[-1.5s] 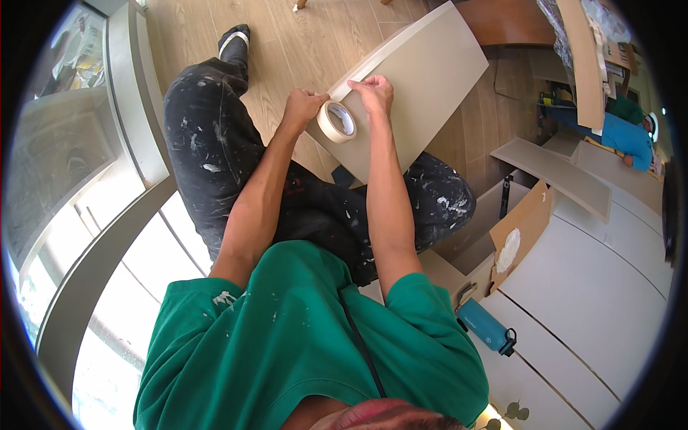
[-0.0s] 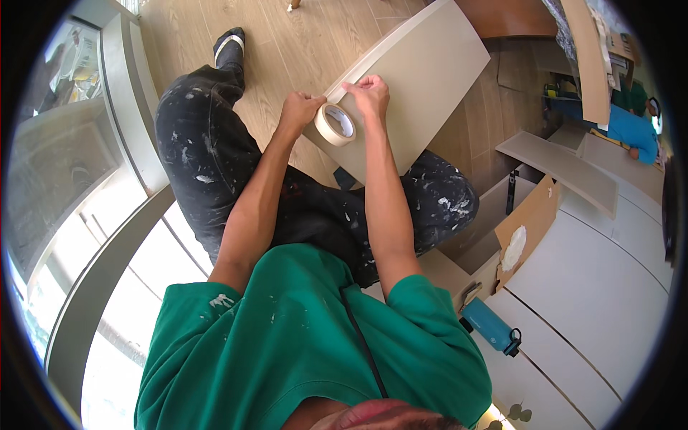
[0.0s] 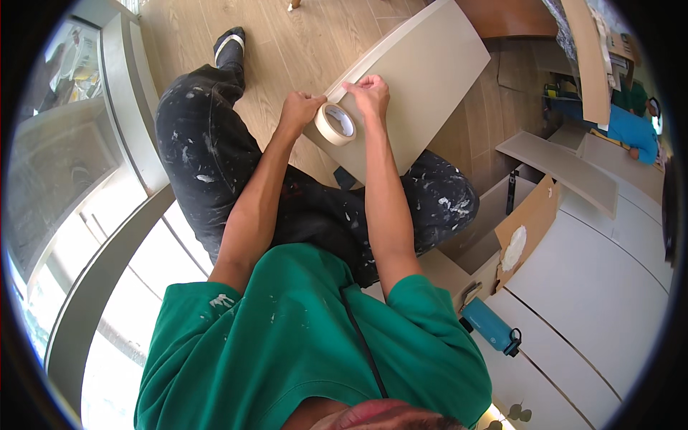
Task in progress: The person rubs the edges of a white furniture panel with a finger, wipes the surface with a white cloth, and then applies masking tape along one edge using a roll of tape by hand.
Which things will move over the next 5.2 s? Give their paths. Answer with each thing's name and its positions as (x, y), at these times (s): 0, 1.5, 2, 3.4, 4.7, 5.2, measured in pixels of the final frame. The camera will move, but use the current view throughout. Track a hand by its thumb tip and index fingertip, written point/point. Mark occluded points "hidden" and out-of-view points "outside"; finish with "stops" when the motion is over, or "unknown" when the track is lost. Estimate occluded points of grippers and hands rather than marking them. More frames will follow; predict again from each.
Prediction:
roll of masking tape: (334, 124) (331, 124) (348, 122) (278, 150) (296, 157) (297, 159)
left hand: (322, 99)/(318, 108) (323, 97)/(316, 109) (334, 117)/(315, 107) (299, 133)/(293, 132) (304, 136)/(293, 142) (305, 136)/(292, 144)
right hand: (343, 84)/(359, 85) (350, 81)/(366, 61) (345, 77)/(361, 57) (351, 77)/(365, 57) (364, 72)/(372, 60) (363, 72)/(373, 61)

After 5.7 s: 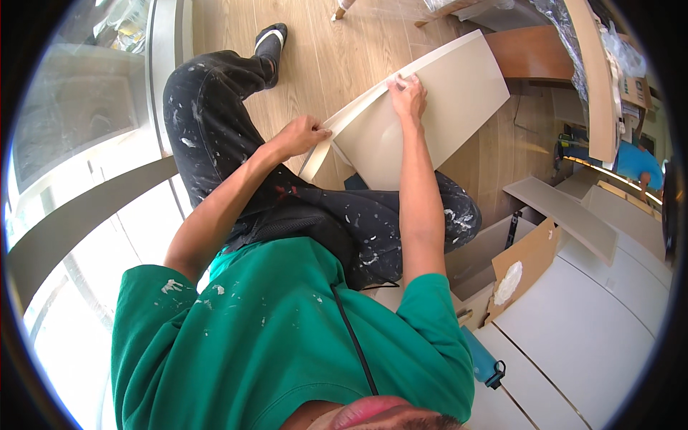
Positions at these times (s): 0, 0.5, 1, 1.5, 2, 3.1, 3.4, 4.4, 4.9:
roll of masking tape: (314, 160) (316, 162) (311, 160) (306, 154) (304, 152) stops
right hand: (388, 83)/(396, 76) (389, 84)/(397, 77) (389, 85)/(397, 77) (388, 85)/(397, 78) (387, 84)/(397, 76) (369, 98)/(388, 80) (369, 99)/(388, 81) unknown

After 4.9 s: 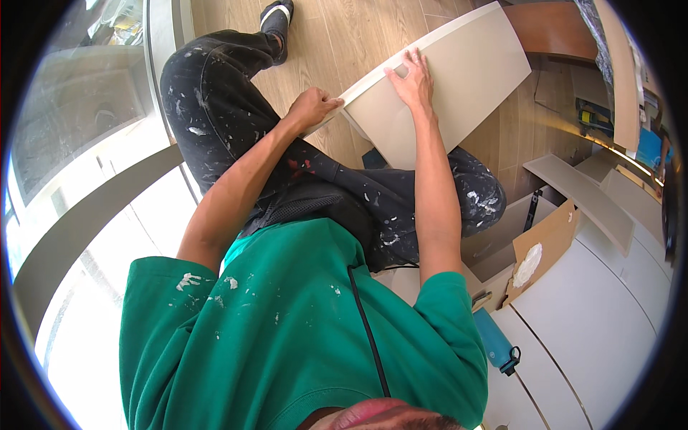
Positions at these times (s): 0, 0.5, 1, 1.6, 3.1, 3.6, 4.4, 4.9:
left hand: (343, 101)/(320, 113) (342, 102)/(320, 112) (343, 102)/(320, 113) (344, 102)/(320, 113) (337, 104)/(321, 109) (331, 103)/(323, 106) (328, 103)/(324, 103) (321, 130)/(320, 127)

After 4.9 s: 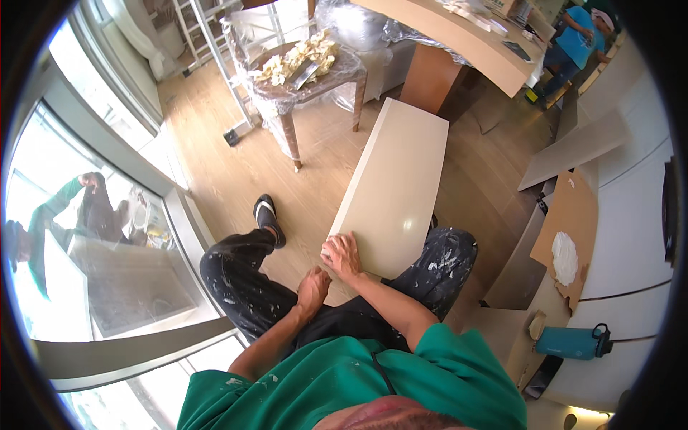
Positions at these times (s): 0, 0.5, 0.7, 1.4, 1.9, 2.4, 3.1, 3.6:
roll of masking tape: hidden (273, 144) (286, 90) (273, 76) hidden hidden hidden (282, 88)
small square paper paint cup: (535, 326) (535, 326) (535, 326) (535, 326) (535, 326) (536, 325) (520, 269) (400, 181)
thin red-handled paintbrush: hidden (528, 365) (528, 365) (528, 365) (528, 365) (533, 364) (540, 295) (440, 194)
left hand: (328, 280)/(327, 279) (285, 137)/(277, 128) (295, 88)/(297, 77) (294, 78)/(290, 67) (509, 312)/(539, 268) (520, 334)/(552, 305) (503, 287)/(540, 231) (361, 129)/(388, 145)
right hand: (324, 257)/(326, 246) (407, 255)/(417, 236) (433, 283)/(445, 270) (447, 286)/(465, 273) (523, 370)/(533, 369) (525, 367)/(531, 365) (540, 282)/(524, 282) (434, 176)/(425, 195)

